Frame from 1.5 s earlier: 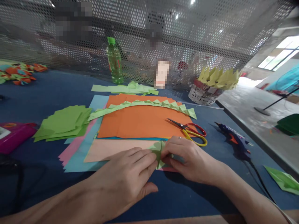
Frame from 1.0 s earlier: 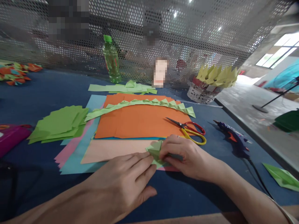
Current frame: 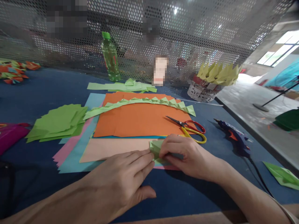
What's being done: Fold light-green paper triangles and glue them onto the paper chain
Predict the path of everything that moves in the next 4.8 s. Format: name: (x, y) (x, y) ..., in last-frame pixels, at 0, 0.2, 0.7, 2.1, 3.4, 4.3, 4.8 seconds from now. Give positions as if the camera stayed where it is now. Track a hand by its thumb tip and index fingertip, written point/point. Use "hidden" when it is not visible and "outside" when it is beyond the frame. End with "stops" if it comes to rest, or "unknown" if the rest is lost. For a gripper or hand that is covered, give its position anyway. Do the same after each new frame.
left hand: (158, 188)/(157, 164) (160, 189)/(156, 166) (159, 187)/(155, 165) (163, 191)/(155, 166) (162, 187)/(159, 162) (158, 185)/(158, 163) (159, 188)/(156, 165)
right hand: (168, 156)/(162, 161) (172, 158)/(165, 165) (173, 159)/(166, 169) (180, 159)/(174, 170) (167, 156)/(164, 160) (166, 153)/(160, 156) (170, 154)/(163, 160)

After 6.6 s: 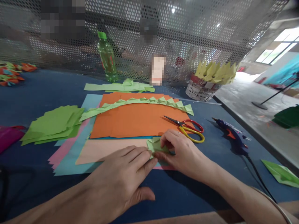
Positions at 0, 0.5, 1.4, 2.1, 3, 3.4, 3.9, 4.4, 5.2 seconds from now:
small light-green folded paper: (156, 147) (156, 150) (154, 153) (153, 152) (154, 152) (154, 152) (155, 152) stops
left hand: (161, 196)/(157, 162) (157, 183)/(156, 163) (153, 176)/(152, 158) (154, 190)/(155, 170) (159, 200)/(154, 174) (157, 200)/(155, 172) (156, 199)/(157, 169) (160, 200)/(159, 168) (160, 199)/(160, 168)
right hand: (156, 154)/(165, 149) (164, 152)/(167, 146) (167, 156)/(164, 159) (166, 155)/(160, 160) (168, 156)/(161, 165) (169, 159)/(162, 168) (167, 162)/(164, 168) (170, 160)/(164, 165) (158, 158)/(161, 148)

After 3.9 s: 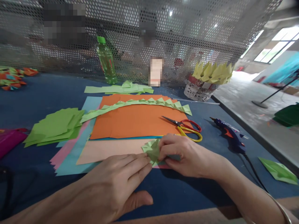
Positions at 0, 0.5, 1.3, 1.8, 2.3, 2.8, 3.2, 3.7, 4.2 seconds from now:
small light-green folded paper: (153, 151) (153, 150) (154, 149) (154, 152) (155, 152) (154, 160) (152, 161) (155, 150) (149, 154)
left hand: (153, 195)/(155, 168) (157, 197)/(157, 167) (158, 196)/(158, 167) (157, 199)/(154, 171) (152, 189)/(153, 171) (144, 156)/(152, 146) (145, 155)/(147, 158) (143, 146)/(146, 151) (139, 155)/(141, 160)
right hand: (165, 161)/(162, 167) (168, 159)/(162, 164) (157, 157)/(159, 148) (163, 153)/(159, 141) (164, 140)/(158, 138) (162, 153)/(159, 146) (160, 155)/(156, 142) (164, 150)/(158, 151) (154, 163)/(154, 156)

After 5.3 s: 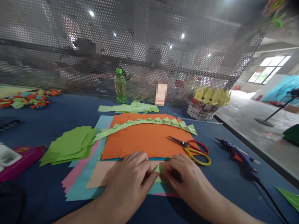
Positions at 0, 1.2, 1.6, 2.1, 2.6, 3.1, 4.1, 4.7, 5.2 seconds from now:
left hand: (154, 169)/(147, 180) (148, 189)/(156, 192) (148, 191)/(159, 192) (151, 199)/(156, 196) (150, 190)/(157, 191) (165, 204)/(164, 180) (174, 221)/(167, 178) (169, 221)/(167, 181) (161, 207)/(159, 183)
right hand: (166, 171)/(171, 178) (166, 175)/(172, 174) (167, 176)/(173, 173) (176, 175)/(174, 174) (178, 176)/(174, 174) (177, 177)/(172, 173) (173, 176)/(172, 171) (165, 176)/(170, 170) (170, 177)/(171, 171)

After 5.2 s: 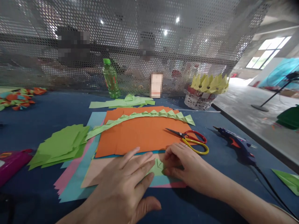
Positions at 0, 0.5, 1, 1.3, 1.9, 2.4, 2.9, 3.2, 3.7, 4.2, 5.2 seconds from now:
left hand: (159, 200)/(157, 176) (160, 203)/(157, 171) (157, 196)/(155, 170) (156, 196)/(156, 173) (153, 172)/(155, 170) (151, 167)/(156, 169) (151, 165)/(154, 171) (150, 167)/(151, 175) (148, 176)/(156, 180) (152, 187)/(158, 179) (152, 189)/(159, 178)
right hand: (168, 169)/(169, 163) (169, 170)/(169, 163) (173, 170)/(169, 164) (177, 171)/(169, 163) (164, 163)/(163, 166) (165, 166)/(160, 166) (165, 166)/(162, 168) (168, 165)/(163, 171) (175, 169)/(164, 177) (170, 169)/(166, 180) (170, 177)/(165, 181)

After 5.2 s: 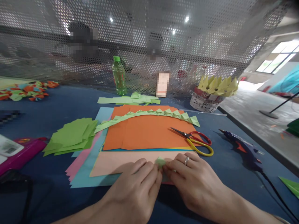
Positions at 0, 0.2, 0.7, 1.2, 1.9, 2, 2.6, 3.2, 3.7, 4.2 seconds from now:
left hand: (157, 184)/(162, 174) (157, 181)/(161, 175) (160, 185)/(164, 173) (160, 185)/(164, 173) (158, 181)/(162, 176) (160, 181)/(164, 174) (156, 178)/(161, 177) (154, 181)/(158, 180) (156, 178)/(163, 175) (155, 179)/(161, 180)
right hand: (174, 175)/(168, 178) (174, 175)/(170, 178) (174, 173)/(172, 178) (173, 172)/(169, 176) (174, 169)/(170, 174) (174, 169)/(170, 175) (175, 170)/(169, 174) (171, 174)/(164, 172) (174, 173)/(166, 174) (177, 172)/(169, 170)

